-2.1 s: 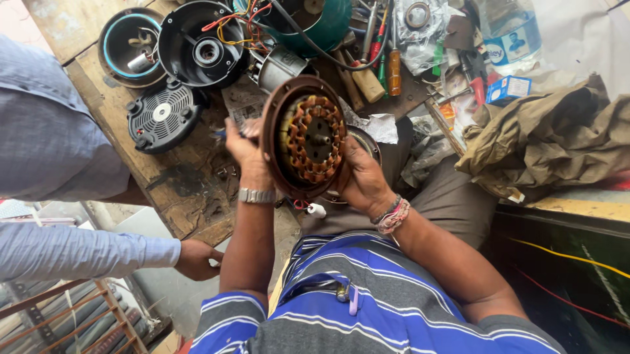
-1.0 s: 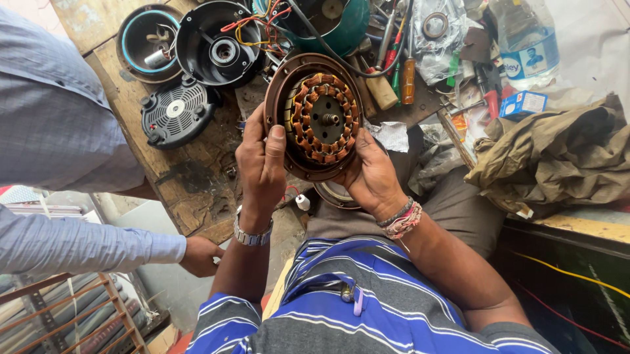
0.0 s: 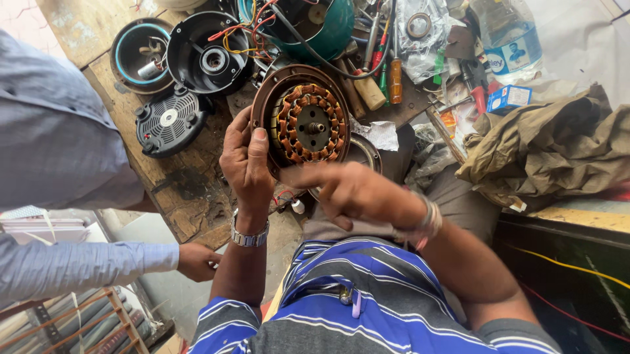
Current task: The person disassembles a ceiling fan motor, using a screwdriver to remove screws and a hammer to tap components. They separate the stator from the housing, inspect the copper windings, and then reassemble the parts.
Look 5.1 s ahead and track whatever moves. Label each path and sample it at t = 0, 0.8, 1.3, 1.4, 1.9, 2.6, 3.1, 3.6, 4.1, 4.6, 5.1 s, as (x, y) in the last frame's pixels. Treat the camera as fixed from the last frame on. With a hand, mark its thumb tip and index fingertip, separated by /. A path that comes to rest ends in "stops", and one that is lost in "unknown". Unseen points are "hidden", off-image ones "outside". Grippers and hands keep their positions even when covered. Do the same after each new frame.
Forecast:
fan stator with copper windings, brown cover and rod: (303, 123) (303, 126) (292, 117) (292, 119) (298, 125) (304, 135) (311, 137) (341, 152) (356, 145) stops
round fan rotor housing: (362, 155) (362, 155) (349, 163) (347, 165) (284, 175) (212, 187) (211, 176) stops
left hand: (257, 130)/(253, 106) (255, 129)/(251, 104) (239, 120)/(237, 93) (239, 119)/(237, 92) (248, 121)/(241, 96) (258, 136)/(249, 108) (268, 137)/(259, 109) (319, 153)/(295, 122) (355, 149)/(331, 118) (335, 176)/(336, 138) (334, 163)/(331, 132)
right hand: (326, 187)/(293, 172) (385, 168)/(399, 158) (367, 176)/(378, 169) (366, 178)/(378, 169) (322, 163)/(330, 143) (274, 205)/(266, 194) (339, 171)/(337, 163) (353, 179)/(380, 121) (353, 176)/(381, 119) (358, 169)/(382, 116) (360, 172)/(382, 118)

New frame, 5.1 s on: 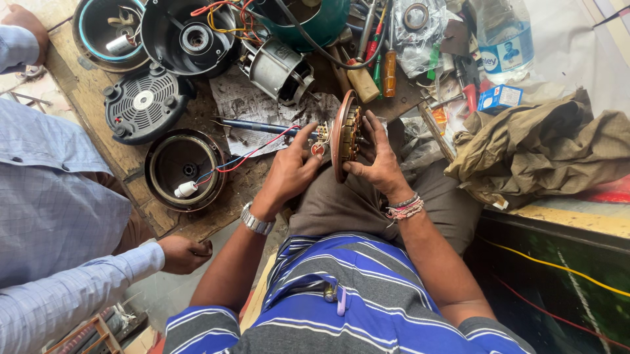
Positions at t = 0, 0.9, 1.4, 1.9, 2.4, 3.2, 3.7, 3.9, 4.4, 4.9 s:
fan stator with copper windings, brown cover and rod: (345, 136) (346, 136) (345, 136) (345, 135) (345, 126) (336, 141) (268, 106) (262, 114) (286, 150) (392, 312)
small metal bearing ring: hidden hidden hidden (380, 134) hidden hidden hidden hidden hidden (296, 142)
left hand: (319, 159)/(317, 125) (344, 154)/(323, 121) (341, 156)/(312, 115) (341, 155)/(317, 117) (341, 160)/(318, 122) (333, 153)/(315, 117) (201, 128)/(202, 89) (186, 140)/(184, 94) (211, 175)/(217, 126) (267, 351)/(278, 286)
right hand: (347, 169)/(370, 111) (353, 167)/(363, 127) (366, 146)/(370, 130) (374, 136)/(377, 124) (230, 186)/(233, 184) (389, 168)/(395, 150) (326, 220)/(330, 164) (322, 206)/(329, 141) (357, 219)/(373, 134) (380, 293)/(433, 189)

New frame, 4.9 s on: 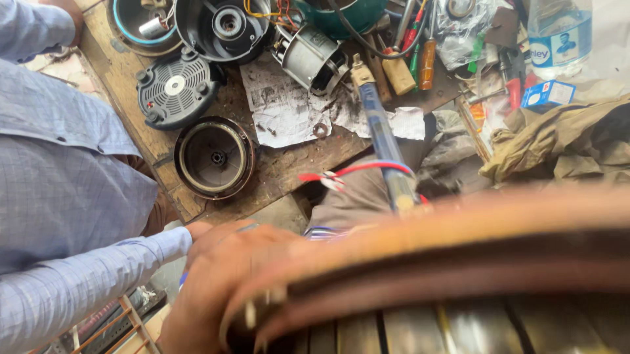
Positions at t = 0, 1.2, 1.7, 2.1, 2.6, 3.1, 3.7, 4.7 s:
fan stator with copper windings, brown cover and rod: (443, 285) (104, 32) (113, 24) (119, 19) (125, 14) hidden hidden hidden
stained torn white paper: (320, 113) (320, 113) (320, 113) (320, 113) (320, 113) (320, 113) (320, 113) (296, 107)
left hand: (313, 316)/(323, 255) (77, 125)/(91, 85) unknown
right hand: (419, 272)/(481, 169) (367, 246)/(396, 185) (358, 241)/(375, 189) (357, 245)/(369, 194) (362, 232)/(367, 188) (492, 256)/(512, 260) (416, 145)/(428, 131) (316, 147)/(313, 140)

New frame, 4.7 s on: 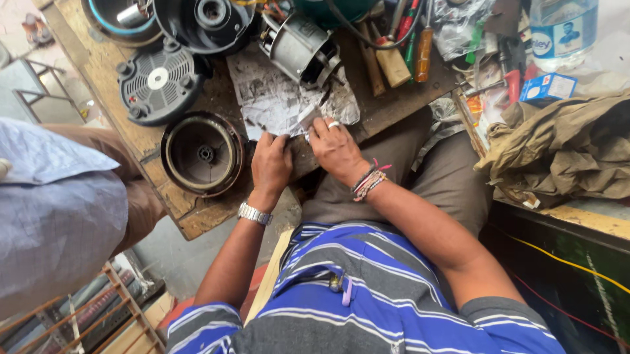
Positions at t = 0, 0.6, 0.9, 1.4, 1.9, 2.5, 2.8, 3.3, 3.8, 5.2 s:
stained torn white paper: (297, 101) (292, 101) (294, 101) (297, 101) (295, 103) (297, 105) (299, 104) (305, 103) (316, 112) (324, 106)
left hand: (289, 150)/(288, 138) (292, 154)/(283, 140) (293, 151)/(286, 138) (288, 149)/(283, 136) (288, 149)/(284, 138) (293, 150)/(286, 130) (296, 151)/(291, 134) (291, 145)/(286, 130) (312, 131)/(299, 118) (293, 147)/(289, 139)
right hand: (317, 142)/(315, 134) (309, 120)/(312, 117) (299, 143)/(292, 121) (302, 131)/(300, 115) (305, 123)/(313, 122) (313, 141)/(300, 120) (315, 151)/(306, 127) (329, 140)/(328, 123) (353, 150)/(351, 139) (332, 135)/(329, 126)

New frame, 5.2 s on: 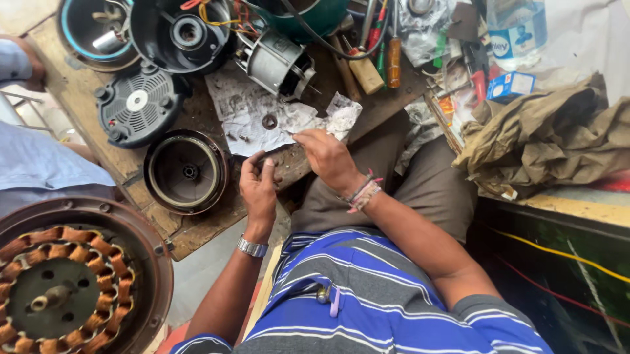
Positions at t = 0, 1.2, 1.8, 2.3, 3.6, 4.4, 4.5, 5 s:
fan stator with copper windings, brown cover and rod: (74, 280) (74, 280) (74, 280) (130, 240) (355, 134) (351, 114) (361, 123) (341, 106)
stained torn white paper: (287, 116) (279, 117) (264, 116) stops
left hand: (269, 158)/(265, 151) (331, 173)/(320, 135) (306, 169)/(299, 148) (281, 173)/(276, 158) (299, 156)/(290, 145) (286, 169)/(273, 162) (286, 170)/(274, 161) (274, 158)/(262, 149)
right hand: (306, 143)/(301, 134) (327, 135)/(337, 132) (218, 172)/(186, 176) (153, 228)/(134, 217) (397, 121)/(365, 116) (431, 129)/(384, 116) (430, 129)/(385, 116) (543, 150)/(492, 130)

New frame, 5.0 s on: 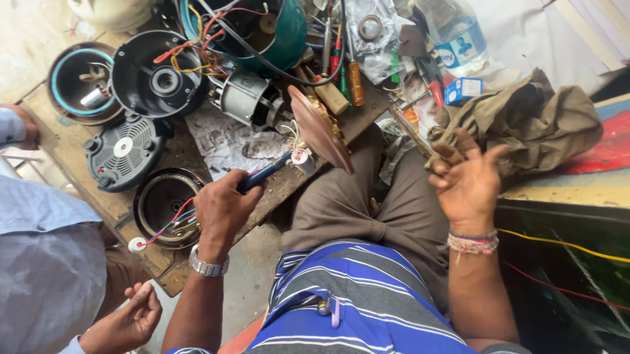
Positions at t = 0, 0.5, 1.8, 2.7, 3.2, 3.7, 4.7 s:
fan stator with copper windings, brown cover and rod: (317, 131) (271, 155) (228, 177) (235, 183) stops
left hand: (261, 185)/(249, 178) (205, 193)/(196, 186) (174, 199)/(169, 184) (164, 200)/(151, 178) (315, 197)/(301, 174) (324, 197)/(306, 169) (322, 195)/(297, 165)
right hand: (506, 149)/(459, 136) (387, 168)/(378, 161) (371, 176)/(364, 172) (346, 187)/(341, 179) (428, 149)/(441, 129) (503, 144)/(507, 139) (505, 130)/(512, 135)

